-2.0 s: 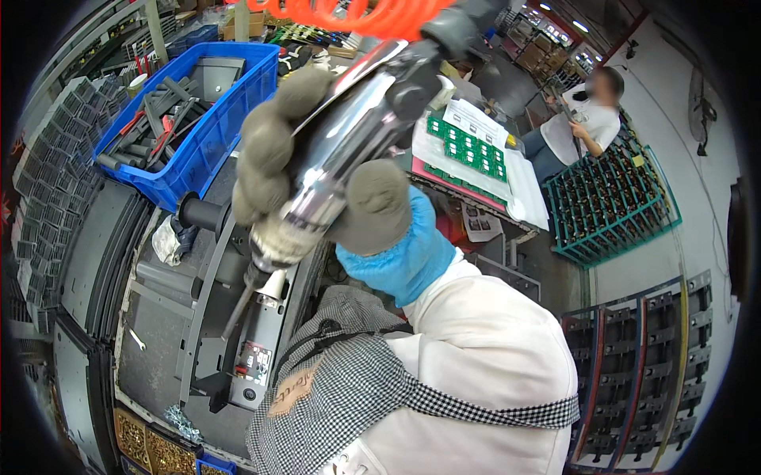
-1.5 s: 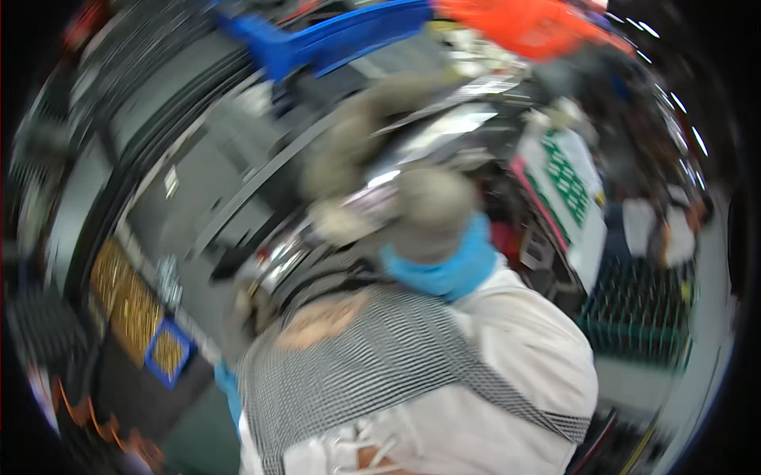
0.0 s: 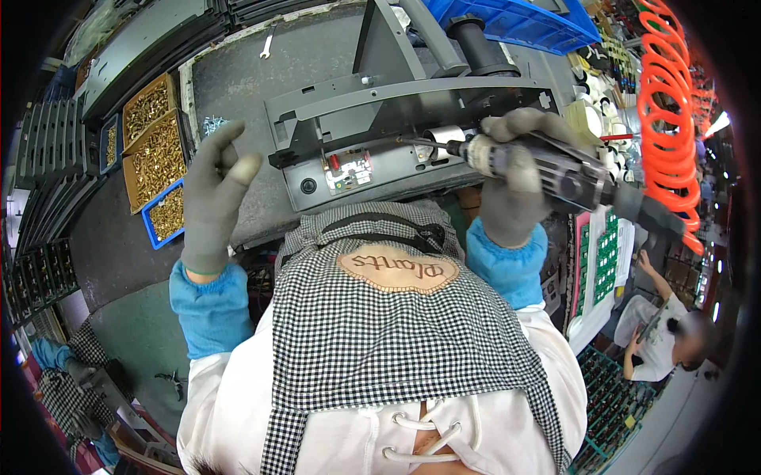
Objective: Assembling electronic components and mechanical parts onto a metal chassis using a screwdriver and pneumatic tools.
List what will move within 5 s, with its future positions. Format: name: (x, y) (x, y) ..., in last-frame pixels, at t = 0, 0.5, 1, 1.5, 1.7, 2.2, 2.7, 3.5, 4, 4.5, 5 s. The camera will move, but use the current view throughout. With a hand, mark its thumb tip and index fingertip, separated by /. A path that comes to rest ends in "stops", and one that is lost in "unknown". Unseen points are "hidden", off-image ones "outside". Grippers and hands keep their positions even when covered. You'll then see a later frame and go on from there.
silver pneumatic screwdriver: (541, 171) (492, 148) (478, 123) (479, 128) (473, 125) (483, 112) (563, 72) (519, 140) (588, 108) outside outside
gray metal chassis with circuit board: (398, 119) (404, 120) (402, 118) (395, 119) (392, 121) (381, 115) (379, 112) (379, 112) (379, 112) (386, 118) (396, 133)
brass screw: hidden hidden hidden hidden hidden hidden (336, 170) (330, 203) (294, 157) (288, 31) hidden
left hand: (263, 159)/(255, 135) (309, 149)/(309, 119) (312, 146)/(317, 130) (313, 147)/(318, 137) (319, 148)/(319, 138) (295, 149)/(300, 121) (296, 171)/(319, 165) (301, 196)/(326, 200) (269, 210)/(300, 183) (339, 91)/(339, 67) (365, 95)/(364, 80)
right hand: (516, 153)/(545, 115) (455, 132)/(480, 102) (445, 107)/(495, 79) (447, 114)/(505, 92) (441, 108)/(489, 87) (458, 98)/(510, 76) (587, 65)/(570, 23) (604, 143)/(600, 56) (677, 146)/(650, 71) outside outside

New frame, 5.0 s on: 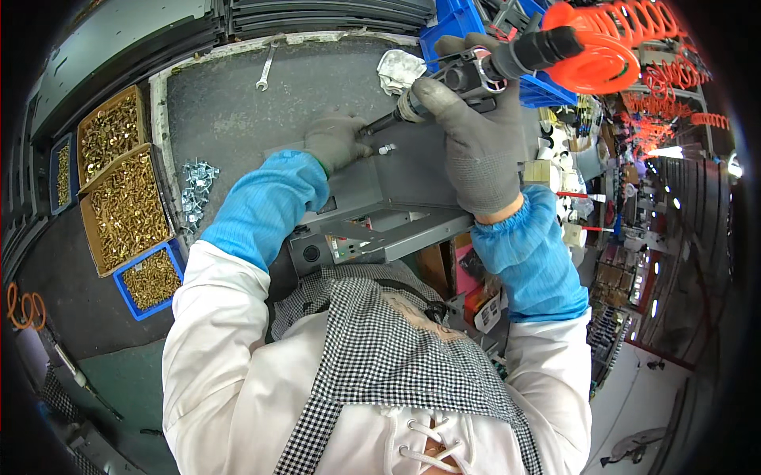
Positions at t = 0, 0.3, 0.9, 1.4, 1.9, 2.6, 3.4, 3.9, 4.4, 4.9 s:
silver pneumatic screwdriver: (454, 83) (436, 75) (449, 112) (450, 101) (445, 105) (425, 63) (609, 204) (597, 223) (523, 354) (458, 350)
gray metal chassis with circuit board: (392, 196) (395, 197) (395, 195) (395, 196) (393, 196) (357, 173) (391, 192) (387, 221) stops
brass screw: hidden hidden hidden hidden hidden hidden hidden hidden (244, 341) (363, 387)
left hand: (366, 152)/(365, 132) (368, 151)/(364, 131) (368, 152)/(363, 132) (370, 151)/(367, 131) (365, 158)/(362, 130) (308, 119)/(310, 104) (227, 133)/(238, 172) (205, 224)/(211, 193) (221, 362)/(244, 337) (304, 251)/(265, 216)
right hand: (425, 89)/(464, 39) (401, 90)/(433, 42) (428, 122)/(448, 88) (428, 109)/(443, 81) (427, 117)/(434, 86) (410, 116)/(415, 83) (561, 266)/(590, 205) (598, 237)/(589, 222) (560, 354)/(590, 312) (448, 361)/(459, 333)

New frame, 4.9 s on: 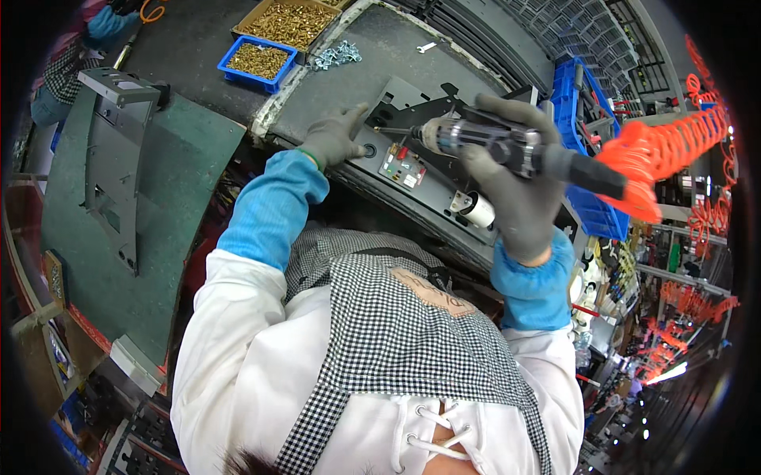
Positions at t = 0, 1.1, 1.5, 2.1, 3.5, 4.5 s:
silver pneumatic screwdriver: (487, 142) (436, 67) (441, 69) (500, 126) (523, 77) (558, 139)
small silver metal plate: hidden hidden hidden hidden (130, 356) (115, 336)
brass screw: hidden hidden hidden (337, 148) (301, 77) (373, 104)
left hand: (363, 151)/(363, 107) (368, 143)/(365, 114) (331, 130)/(337, 124) (327, 138)/(340, 149) (150, 364)/(140, 379) (143, 319)/(124, 349)
right hand: (473, 152)/(499, 103) (417, 83)/(420, 61) (417, 84)/(419, 59) (520, 130)/(527, 86) (575, 95)/(560, 71) (609, 153)/(586, 121)

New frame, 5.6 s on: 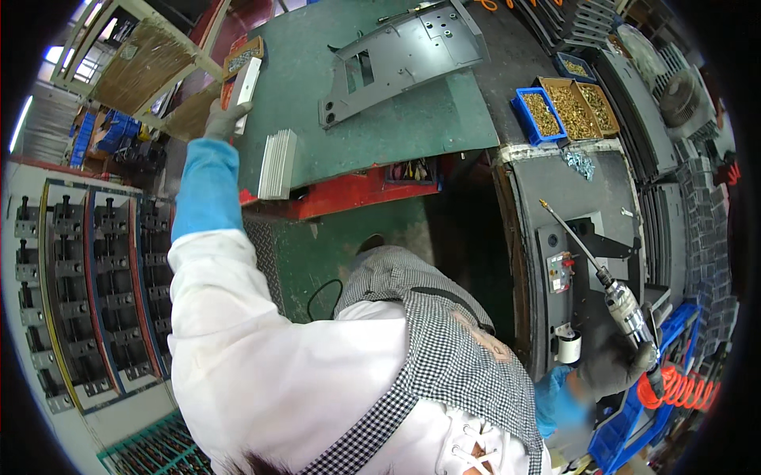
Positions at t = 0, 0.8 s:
silver pneumatic screwdriver: (629, 319) (448, 402)
small silver metal plate: (245, 93) (267, 170)
brass screw: (543, 203) (388, 234)
left hand: (252, 109)/(229, 97) (248, 149)/(277, 151)
right hand: (650, 350)/(650, 320) (456, 443)/(506, 408)

